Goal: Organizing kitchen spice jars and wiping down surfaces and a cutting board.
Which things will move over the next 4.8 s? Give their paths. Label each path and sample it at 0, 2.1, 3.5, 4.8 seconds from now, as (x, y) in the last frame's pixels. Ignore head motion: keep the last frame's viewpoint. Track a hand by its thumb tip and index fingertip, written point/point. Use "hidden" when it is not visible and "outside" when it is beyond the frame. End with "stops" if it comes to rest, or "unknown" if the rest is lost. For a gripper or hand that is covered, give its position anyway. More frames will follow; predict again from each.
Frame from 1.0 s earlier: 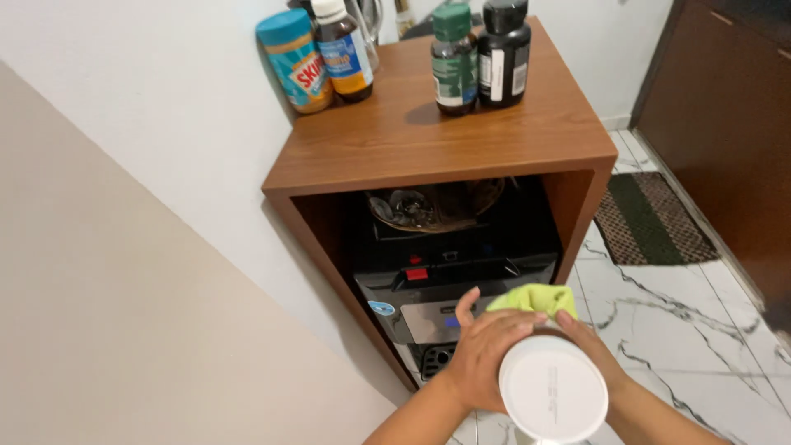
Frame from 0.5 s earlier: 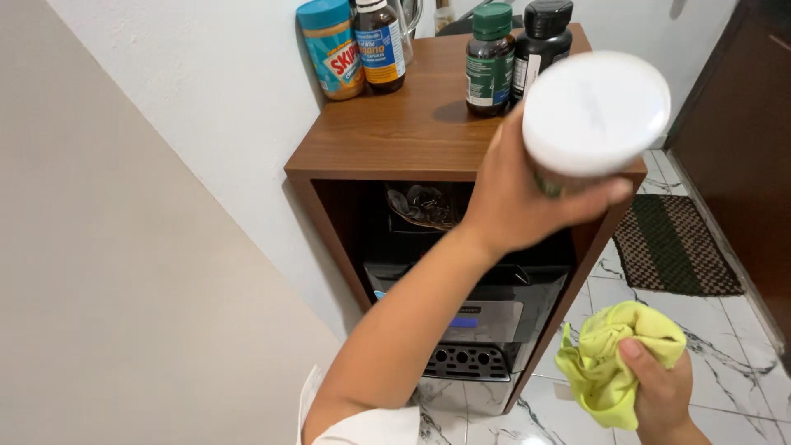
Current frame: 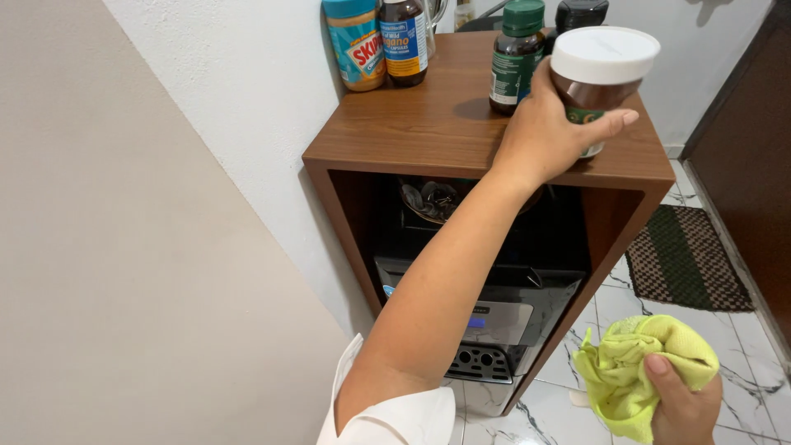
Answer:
Nutella jar with white lid: (593, 96) (592, 126) stops
yellow-green cloth: (640, 371) (678, 383) outside outside
brown oregano oil bottle with white cap: (403, 42) (423, 110) outside outside
left hand: (638, 123)/(556, 55) (401, 87)/(375, 63) outside/(483, 434) outside
right hand: (654, 356)/(653, 337) (746, 423)/(705, 369) outside outside

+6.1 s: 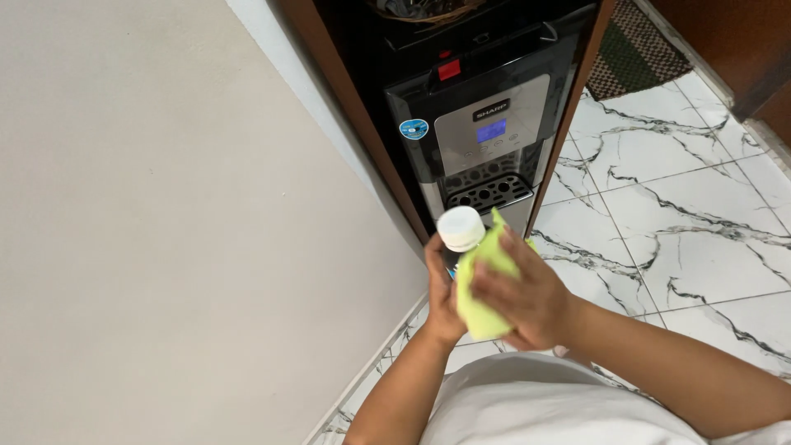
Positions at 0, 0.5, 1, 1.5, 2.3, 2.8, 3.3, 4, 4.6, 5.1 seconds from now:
yellow-green cloth: (484, 282) (525, 301) (521, 275) (582, 196) (656, 98) (662, 91) (651, 107) (646, 84) (641, 48) (532, 131)
brown oregano oil bottle with white cap: (460, 252) (490, 296) (492, 298) (445, 127) outside outside stops
Skippy peanut butter jar with teal lid: hidden hidden hidden hidden outside outside outside outside (508, 69) (494, 176)
left hand: (471, 273)/(450, 230) (530, 330)/(465, 277) (523, 311)/(463, 272) (485, 151)/(390, 98) outside outside outside outside (518, 104)/(462, 21) (533, 188)/(506, 106)
right hand: (486, 320)/(467, 292) (502, 240)/(483, 258) (505, 231)/(484, 249) (583, 170)/(565, 168) (674, 81)/(665, 72) (677, 83)/(664, 71) (702, 70)/(690, 59) (668, 69)/(660, 57) (642, 67)/(662, 20) (545, 161)/(517, 97)

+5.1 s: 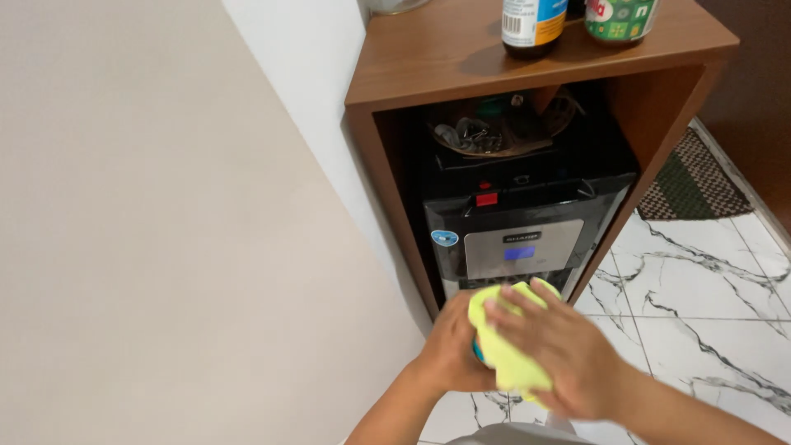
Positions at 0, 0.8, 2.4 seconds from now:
yellow-green cloth: (509, 340) (528, 322) (487, 373)
Skippy peanut butter jar with teal lid: (478, 349) (491, 324) (431, 323)
left hand: (514, 372)/(496, 295) (487, 335)/(474, 267) (459, 378)/(399, 294)
right hand: (519, 370)/(498, 307) (514, 348)/(524, 288) (499, 307)/(465, 291)

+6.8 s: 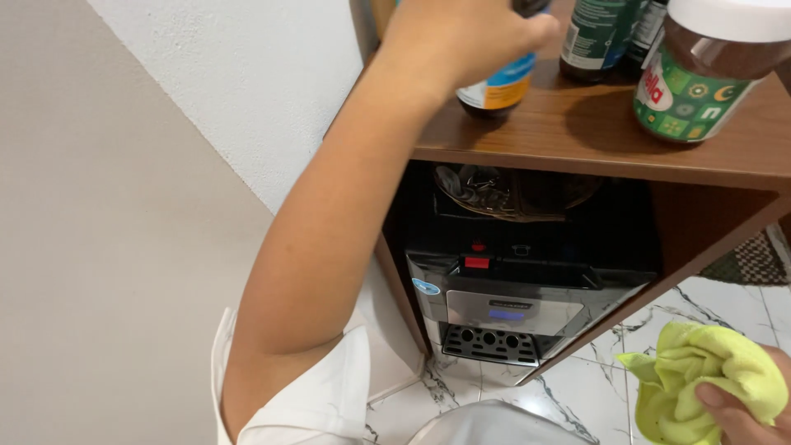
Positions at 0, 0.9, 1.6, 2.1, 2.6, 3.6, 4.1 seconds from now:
Nutella jar with white lid: (704, 72) (704, 72) (636, 106) (386, 83) (401, 72) (401, 88) (374, 41)
yellow-green cloth: (704, 381) (702, 420) (687, 399) (662, 370) (674, 371) (708, 391) (735, 391)
brown oregano oil bottle with white cap: (497, 77) (551, 51) (551, 51) (551, 51) (551, 51) (551, 51) (555, 40)
left hand: (553, 28)/(537, 8) outside/(728, 2) (677, 79)/outside (408, 68)/(379, 2) (386, 76)/(371, 33) outside (588, 12)/outside
right hand: (739, 376)/(740, 343) (701, 418)/(720, 386) (682, 395)/(695, 365) (661, 370)/(667, 340) (672, 371)/(680, 342) (703, 388)/(713, 358) (729, 389)/(740, 359)

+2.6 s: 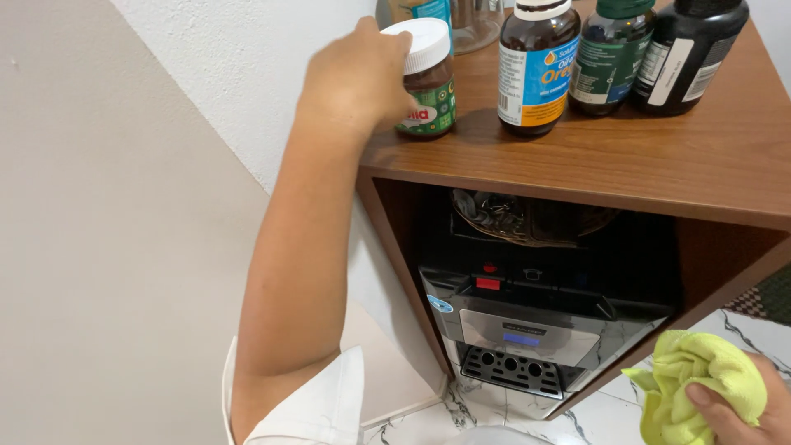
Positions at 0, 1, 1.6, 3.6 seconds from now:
Nutella jar with white lid: (424, 84) (422, 99) (399, 58) (399, 58)
yellow-green cloth: (697, 388) (733, 410) (762, 411) (382, 364)
brown oregano oil bottle with white cap: (538, 67) (538, 67) (559, 53) outside
green supplement bottle: (609, 58) (609, 58) (609, 58) (647, 44)
left hand: (407, 87)/(396, 50) (472, 10)/outside (594, 28)/outside (382, 375)/(355, 320)
right hand: (694, 387)/(704, 358) (727, 407)/(740, 376) (755, 409)/(769, 379) outside

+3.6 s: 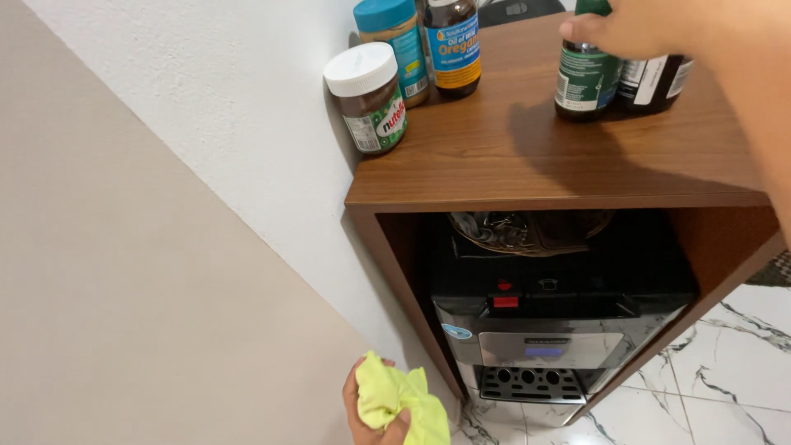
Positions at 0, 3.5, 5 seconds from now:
yellow-green cloth: (398, 400) (367, 393) (393, 391)
black supplement bottle: (651, 77) (422, 108) hidden
left hand: (401, 412)/(364, 360) (369, 390)/(324, 358) (400, 393)/(363, 351)
right hand: (575, 24)/(610, 7) (392, 96)/(423, 92) unknown

